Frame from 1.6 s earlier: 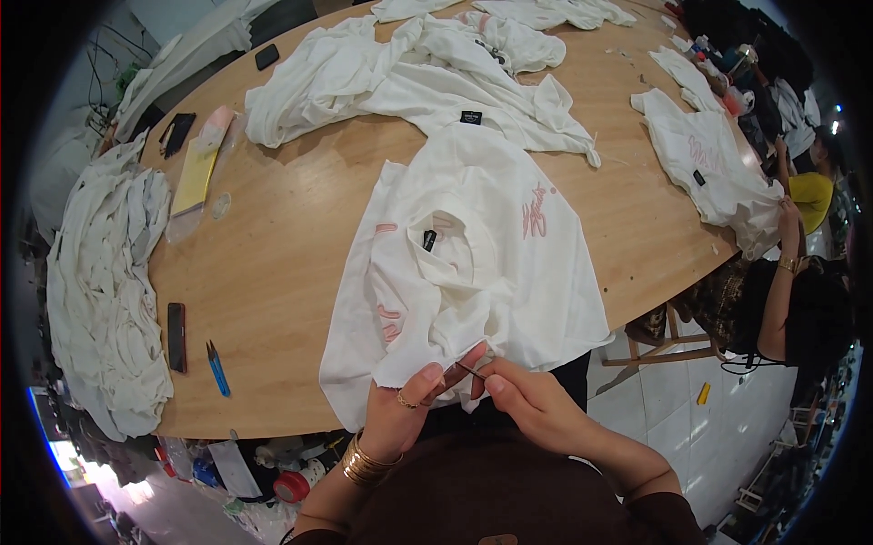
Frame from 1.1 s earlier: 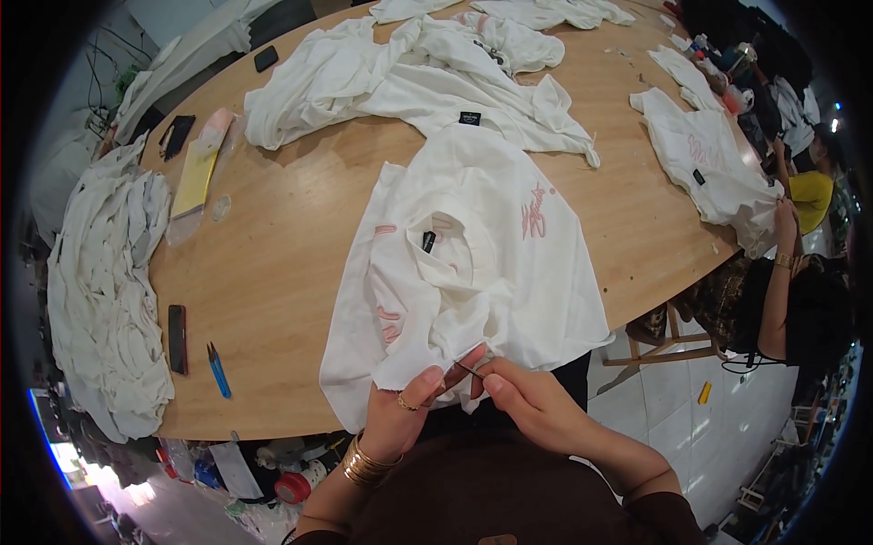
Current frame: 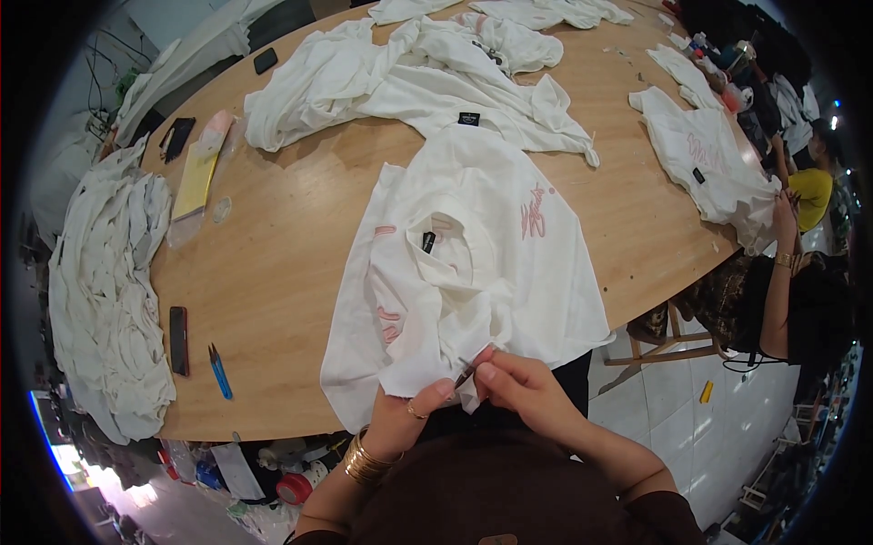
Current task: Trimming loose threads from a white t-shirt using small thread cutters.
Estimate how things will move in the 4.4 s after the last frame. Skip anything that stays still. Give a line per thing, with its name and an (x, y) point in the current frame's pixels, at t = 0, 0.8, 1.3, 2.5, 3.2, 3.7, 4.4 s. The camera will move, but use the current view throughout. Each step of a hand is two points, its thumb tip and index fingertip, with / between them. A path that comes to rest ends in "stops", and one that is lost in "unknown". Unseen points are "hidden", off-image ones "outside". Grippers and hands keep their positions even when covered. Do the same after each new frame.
blue-handled thread cutter: (472, 367) (497, 365) (512, 351) (488, 382) (480, 375) (485, 379) (540, 355)
left hand: (449, 385)/(445, 342) (443, 362)/(467, 354) (458, 377)/(455, 343) (447, 369)/(446, 340) (454, 370)/(447, 344) (458, 372)/(452, 351) (456, 374)/(456, 345)
right hand: (481, 371)/(473, 385) (486, 378)/(484, 350) (486, 366)/(495, 343) (494, 394)/(491, 387) (489, 379)/(490, 386) (496, 380)/(497, 394) (502, 359)/(513, 344)

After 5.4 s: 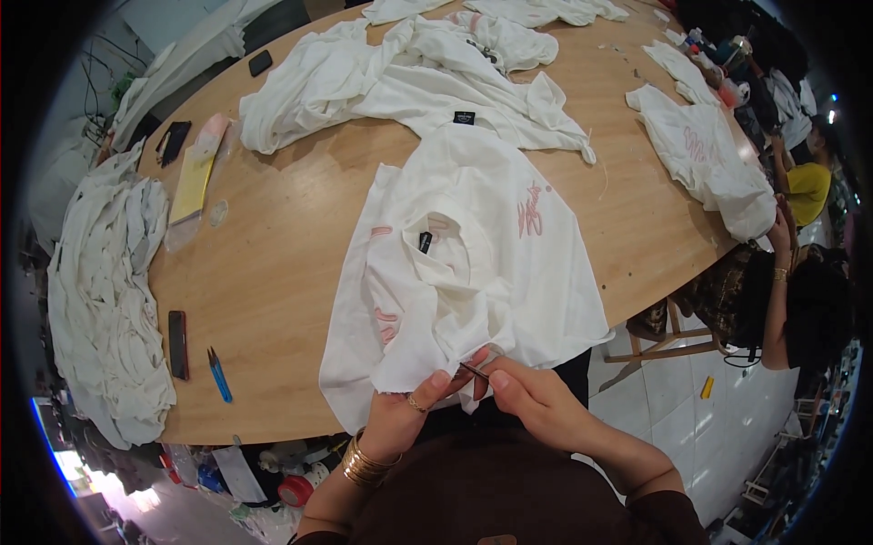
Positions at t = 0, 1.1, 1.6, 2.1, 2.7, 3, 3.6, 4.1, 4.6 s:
blue-handled thread cutter: (479, 373) (475, 381) (521, 359) (532, 359) (522, 374) (535, 359) (485, 396) (528, 375) (527, 369)
right hand: (494, 377)/(483, 392) (489, 380)/(483, 403) (490, 371)/(491, 368) (507, 363)/(507, 341) (491, 382)/(502, 363) (499, 374)/(508, 355) (500, 406)/(484, 395) (491, 384)/(508, 348) (511, 369)/(509, 350)

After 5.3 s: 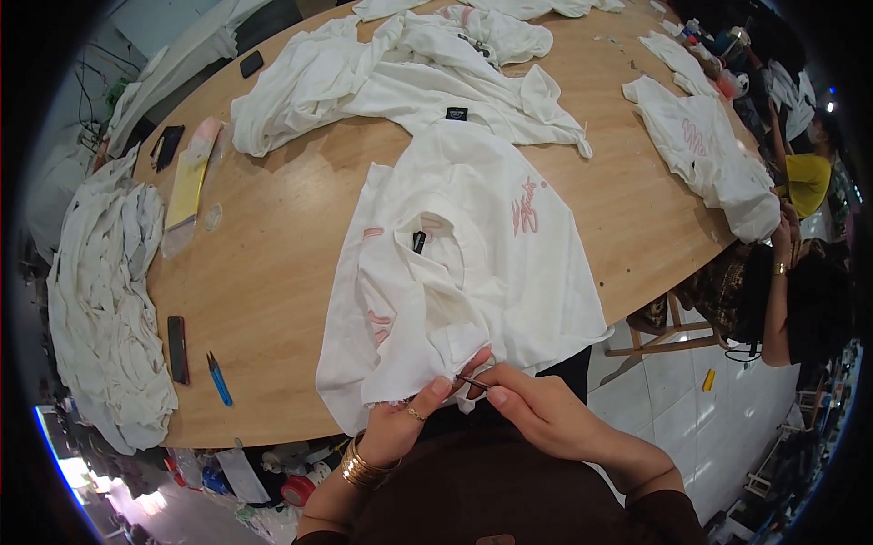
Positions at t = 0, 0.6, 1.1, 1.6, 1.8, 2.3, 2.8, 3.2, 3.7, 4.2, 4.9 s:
blue-handled thread cutter: (476, 384) (473, 380) (473, 389) (472, 390) (470, 390) (467, 388) (470, 381) (490, 373) (477, 385) (474, 379) (472, 377)
right hand: (490, 394)/(479, 387) (486, 381)/(484, 404) (487, 390)/(487, 406) (485, 388)/(483, 408) (483, 389)/(481, 410) (479, 388)/(474, 410) (475, 390)/(472, 391) (484, 376)/(483, 353) (493, 395)/(482, 389) (491, 386)/(480, 397) (488, 386)/(481, 393)

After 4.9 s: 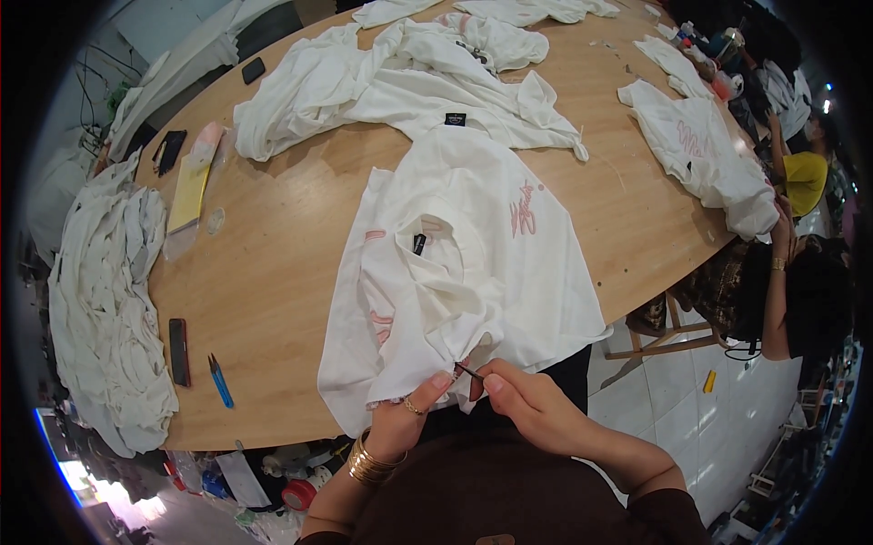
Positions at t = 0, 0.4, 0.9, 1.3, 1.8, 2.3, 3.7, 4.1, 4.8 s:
blue-handled thread cutter: (472, 373) (473, 373) (473, 366) (509, 350) (516, 357) (513, 333) (477, 366) (531, 371) (482, 383)
left hand: (442, 376)/(440, 344) (445, 371)/(446, 340) (459, 383)/(455, 357) (444, 377)/(441, 336) (449, 357)/(450, 336) (449, 360)/(452, 339) (451, 363)/(447, 342) (455, 365)/(448, 345) (446, 370)/(448, 358)
right hand: (488, 381)/(482, 389) (481, 381)/(476, 389) (478, 374)/(480, 375) (500, 357)/(490, 329) (484, 368)/(486, 346) (487, 349)/(491, 332) (487, 372)/(486, 381) (484, 379)/(495, 352) (489, 398)/(487, 385)

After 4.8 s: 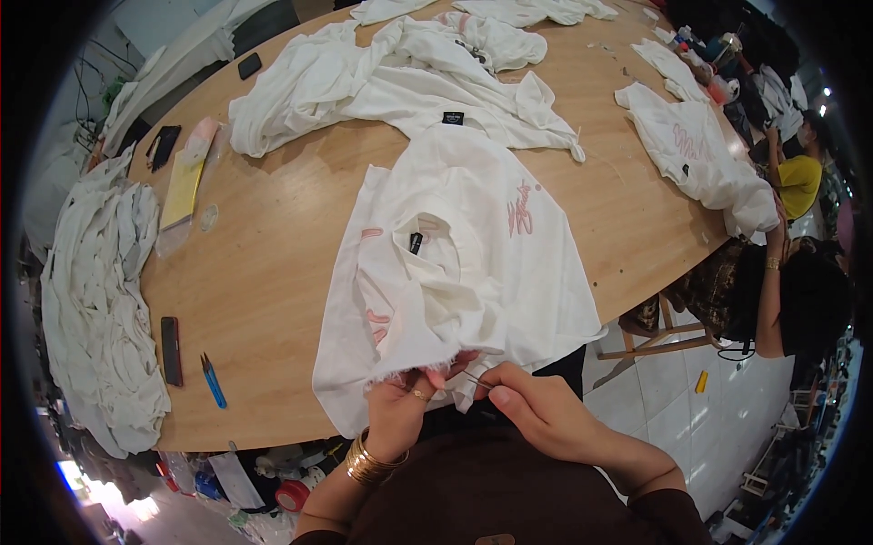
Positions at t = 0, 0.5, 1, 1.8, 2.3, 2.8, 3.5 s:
blue-handled thread cutter: (482, 383) (509, 357) (537, 326) (519, 377) (519, 334) (530, 372) (521, 355)
left hand: (445, 370)/(447, 358) (444, 365)/(454, 352) (440, 355)/(436, 331) (458, 364)/(448, 345) (458, 364)/(451, 345) (463, 362)/(451, 341) (463, 367)/(455, 353)
right hand: (490, 398)/(486, 384) (480, 365)/(482, 345) (512, 337)/(517, 333) (477, 383)/(493, 347) (489, 358)/(490, 357) (494, 379)/(502, 355) (487, 378)/(494, 359)

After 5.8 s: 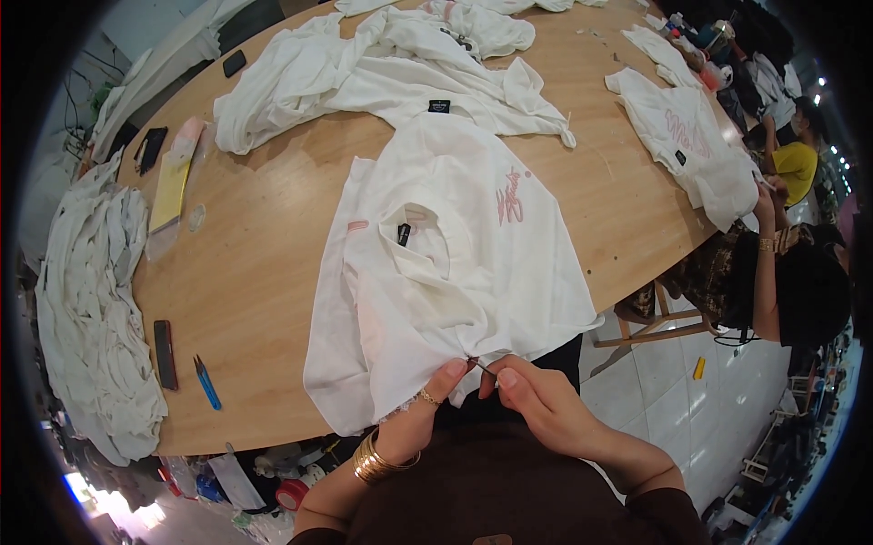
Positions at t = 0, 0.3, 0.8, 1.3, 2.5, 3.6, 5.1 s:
left hand: (453, 359)/(460, 345) (455, 360)/(462, 346) (464, 365)/(466, 348) (464, 363)/(463, 348) (455, 356)/(448, 327) (461, 363)/(450, 333) (472, 369)/(469, 352)
right hand: (502, 373)/(488, 389) (505, 368)/(490, 391) (498, 365)/(494, 387) (499, 366)/(496, 389) (498, 361)/(494, 384) (493, 366)/(490, 375) (495, 361)/(498, 374)

